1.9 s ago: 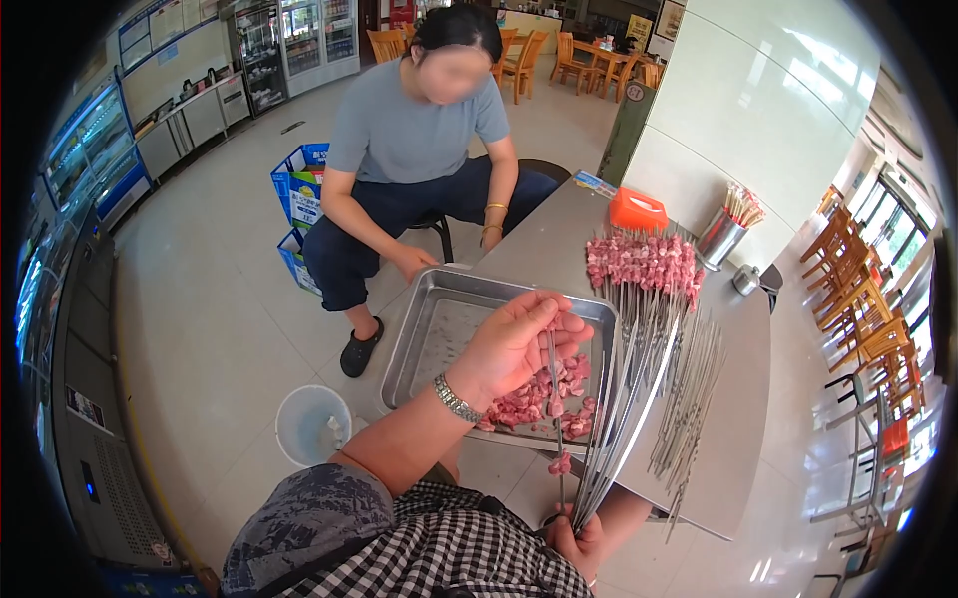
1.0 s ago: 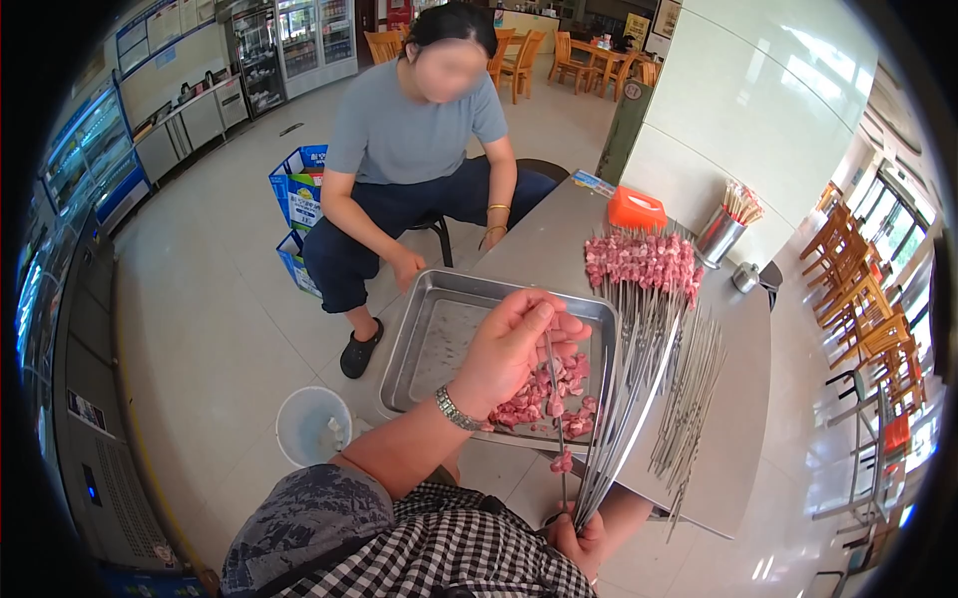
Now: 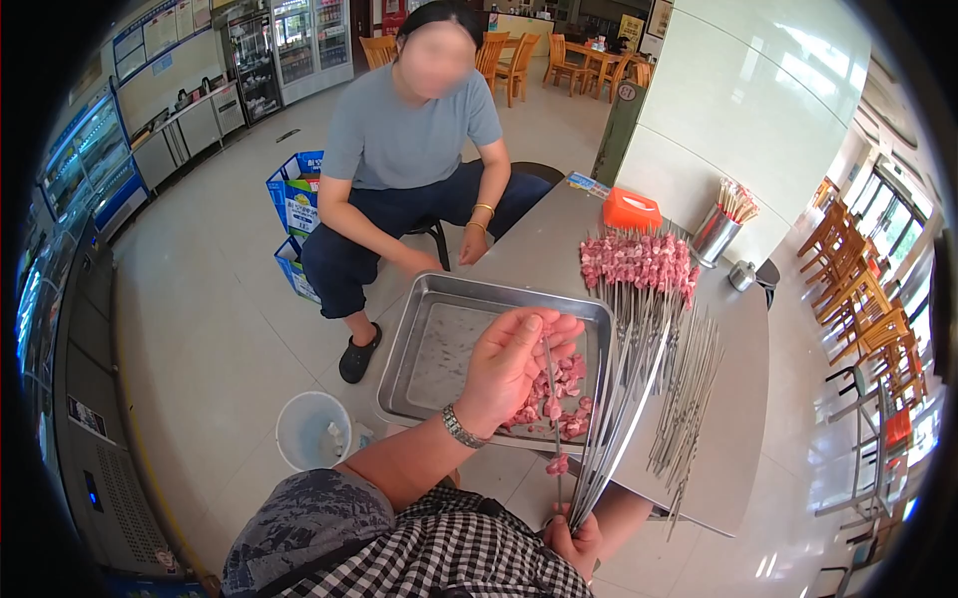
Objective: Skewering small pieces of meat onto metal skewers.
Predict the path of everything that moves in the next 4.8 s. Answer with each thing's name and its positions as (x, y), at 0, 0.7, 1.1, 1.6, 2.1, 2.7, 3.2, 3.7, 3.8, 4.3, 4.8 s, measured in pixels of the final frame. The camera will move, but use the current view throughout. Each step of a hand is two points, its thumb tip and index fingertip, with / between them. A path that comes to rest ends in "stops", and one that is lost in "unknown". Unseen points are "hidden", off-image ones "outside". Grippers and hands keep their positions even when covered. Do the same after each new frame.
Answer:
bunch of bare metal skewers: (617, 422) (615, 423) (617, 422) (634, 424) (684, 434) (665, 431) (645, 432) (587, 433) (592, 433) stops
metal skewer with several meat pieces: (557, 426) (554, 427) (555, 433) (576, 438) (637, 429) (610, 437) (585, 442) (533, 438) (540, 438) stops
small pink meat piece: (545, 326) (545, 329) (545, 357) (577, 393) (646, 396) (614, 402) (587, 410) (529, 422) (536, 422) stops
fatty meat piece: hidden hidden hidden hidden (501, 345) (483, 334) (492, 349) (522, 338) (524, 338) (526, 342) (535, 352)
left hand: (529, 321)/(554, 314) (534, 325)/(554, 320) (539, 323)/(557, 343) (570, 351)/(576, 378) (509, 338)/(502, 334) (473, 323)/(468, 324) (502, 345)/(504, 348) (522, 316)/(541, 328) (524, 318)/(547, 329) (523, 317)/(539, 336) (536, 334)/(545, 358)
right hand: (557, 518)/(557, 507) (555, 519)/(555, 507) (557, 521)/(557, 511) (561, 523)/(567, 510) (613, 512)/(618, 500) (594, 517)/(594, 507) (581, 523)/(581, 513) (553, 528)/(552, 521) stops

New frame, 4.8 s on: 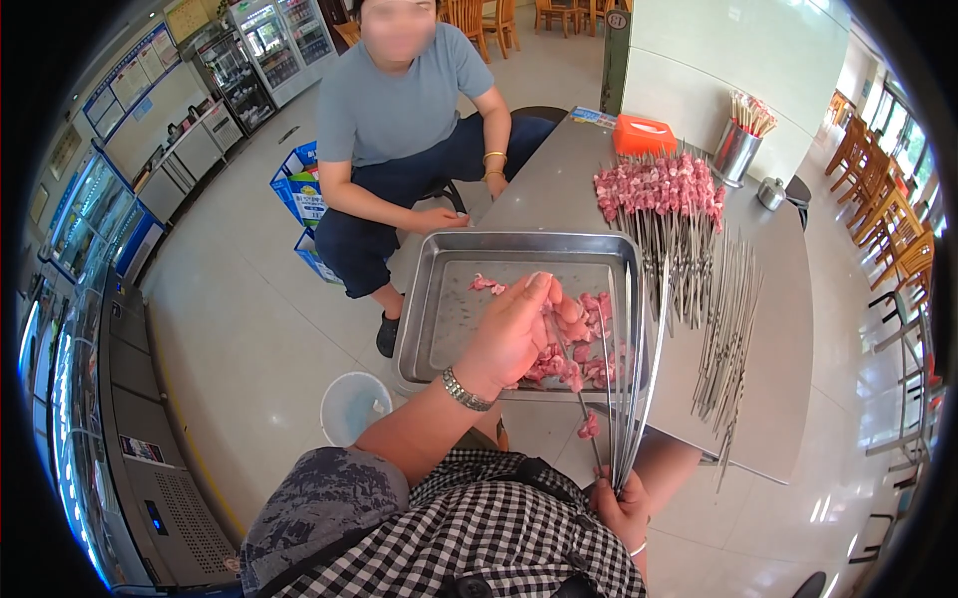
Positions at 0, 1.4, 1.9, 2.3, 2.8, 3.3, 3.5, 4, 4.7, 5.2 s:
bunch of bare metal skewers: (633, 377) (636, 370) (707, 383) (734, 389) (702, 379) (703, 383) (704, 384) (641, 388) stops
metal skewer with several meat pieces: (578, 389) (579, 376) (648, 383) (688, 384) (647, 384) (649, 387) (644, 387) (585, 390) stops
small pink meat piece: (572, 374) hidden (650, 374) (690, 376) (646, 377) (650, 378) (645, 378) (587, 392) stops
fatty meat piece: (545, 296) (571, 335) (649, 346) (692, 348) (643, 349) (646, 352) (642, 352) (578, 366) stops
strip of raw meat: hidden hidden hidden (606, 304) (566, 285) (527, 295) (518, 288) stops
red meat chunk: hidden hidden hidden hidden hidden hidden (537, 308) (547, 285) (558, 279) (563, 281)
left hand: (543, 277)/(557, 301) (551, 287)/(580, 323) (609, 281)/(627, 311) (591, 299)/(591, 294) (553, 256)/(556, 270) (515, 287)/(512, 275) (531, 314)/(529, 303) (548, 273)/(563, 275) (555, 271)/(571, 276) (556, 274)/(579, 288)
right hand: (600, 481)/(599, 472) (591, 474)/(586, 462) (636, 478)/(636, 467) (665, 478)/(667, 465) (641, 477)/(641, 464) (643, 478)/(641, 467) (641, 479)/(639, 469) (609, 484)/(606, 474) (607, 486)/(603, 478) (603, 488)/(599, 479)

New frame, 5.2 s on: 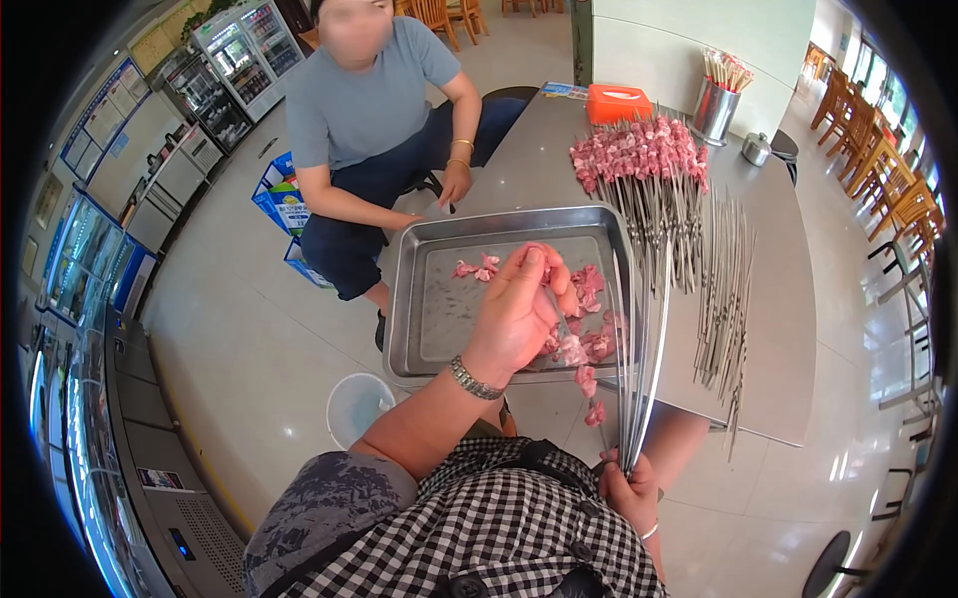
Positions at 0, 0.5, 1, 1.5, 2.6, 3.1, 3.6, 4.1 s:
red meat chunk: (537, 257) (543, 262) (551, 274) (528, 260) (546, 273) (555, 279) (553, 284) (570, 309)
left hand: (529, 251)/(554, 263) (541, 255)/(562, 279) (538, 245)/(570, 250) (513, 240)/(532, 250) (535, 256)/(556, 279) (541, 264)/(561, 293) (540, 259)/(565, 279) (557, 273)/(579, 302)

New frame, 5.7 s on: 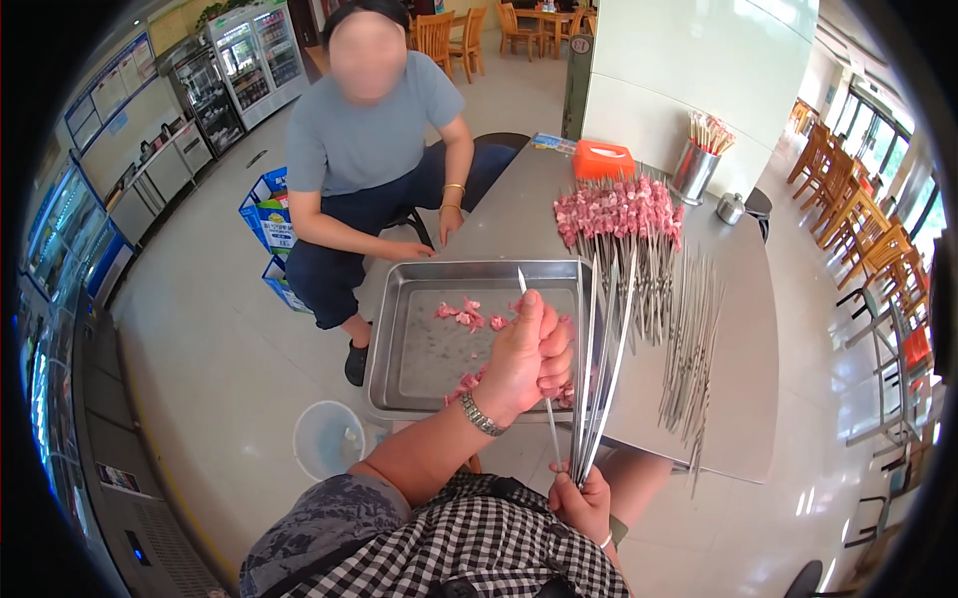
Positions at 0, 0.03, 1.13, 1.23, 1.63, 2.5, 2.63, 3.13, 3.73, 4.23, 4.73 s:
bunch of bare metal skewers: (600, 374) (601, 373) (613, 366) (614, 368) (611, 360) (689, 324) (706, 277) (680, 234) (685, 424) (646, 447) (635, 456)
metal skewer with several meat pieces: (545, 377) (545, 376) (551, 370) (551, 370) (539, 361) (639, 309) (657, 255) (657, 238) hidden hidden hidden
flat metal skewer: hidden hidden hidden hidden hidden hidden hidden hidden (667, 421) (605, 448) (591, 460)
red meat chunk: (534, 318) (535, 317) hidden hidden (530, 302) (626, 254) hidden hidden hidden hidden hidden
raw meat chunk: hidden hidden hidden hidden hidden hidden hidden hidden hidden (511, 345) (480, 334)
left hand: (532, 293)/(542, 334) (532, 291)/(541, 334) (531, 299)/(547, 333) (531, 299)/(550, 333) (509, 278)/(529, 311) (458, 291)/(489, 288) (455, 299)/(477, 303) (420, 307)/(437, 310) (449, 309)/(468, 311) (509, 359)/(510, 341) (469, 344)/(488, 325)
right hand: (560, 477)/(554, 468) (560, 478)/(554, 468) (565, 468)/(562, 459) (566, 467)/(563, 459) (567, 466)/(561, 456) (651, 406)/(649, 399) (673, 358)/(669, 353) (665, 284)/(664, 289) (627, 491)/(627, 476) (583, 524)/(584, 512) (576, 537)/(573, 527)

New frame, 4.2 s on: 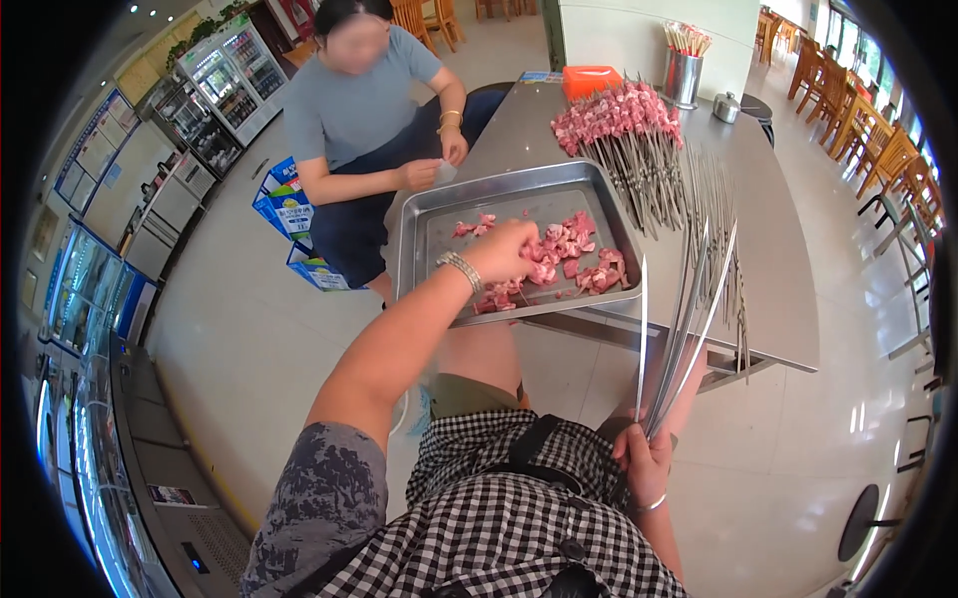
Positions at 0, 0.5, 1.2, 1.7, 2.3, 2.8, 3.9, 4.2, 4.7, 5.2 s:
bunch of bare metal skewers: (686, 329) (676, 340) (692, 344) (670, 356) (644, 351) (655, 351) (655, 343) stops
flat metal skewer: (644, 336) (632, 351) (647, 358) (618, 368) (586, 360) (601, 359) stops
raw meat chunk: (530, 248) (496, 239) (498, 224) (500, 234) hidden hidden hidden hidden hidden hidden
pink meat piece: (486, 305) (486, 305) (486, 305) (487, 281) (560, 256) (573, 262) (576, 265) (571, 263) (568, 264) (580, 267)
left hand: (530, 264)/(528, 246) (487, 251)/(502, 230) (506, 219)/(504, 215) (487, 277)/(488, 279) (551, 243)/(577, 243) (571, 254)/(592, 244) (563, 254)/(585, 270) (569, 262)/(589, 279) (571, 266)/(590, 288) (573, 261)/(609, 262)
right hand: (636, 425)/(635, 411) (631, 442)/(626, 432) (639, 440)/(637, 432) (625, 448)/(626, 434) (617, 448)/(616, 436) (622, 442)/(622, 429) (621, 435)/(618, 429) stops

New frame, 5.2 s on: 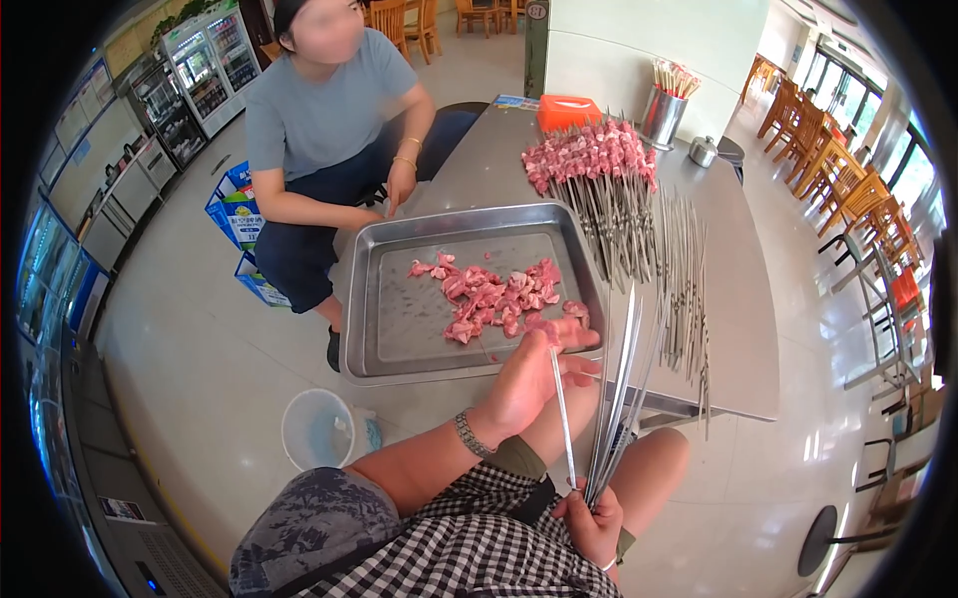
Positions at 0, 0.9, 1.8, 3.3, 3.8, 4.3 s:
pink meat piece: (548, 332) (524, 337) (547, 361) (534, 343) (548, 353) (549, 351)
left hand: (540, 323)/(578, 326) (514, 309)/(532, 332) (543, 349)/(554, 385) (526, 322)/(543, 357) (536, 336)/(556, 364) (523, 319)/(561, 325)

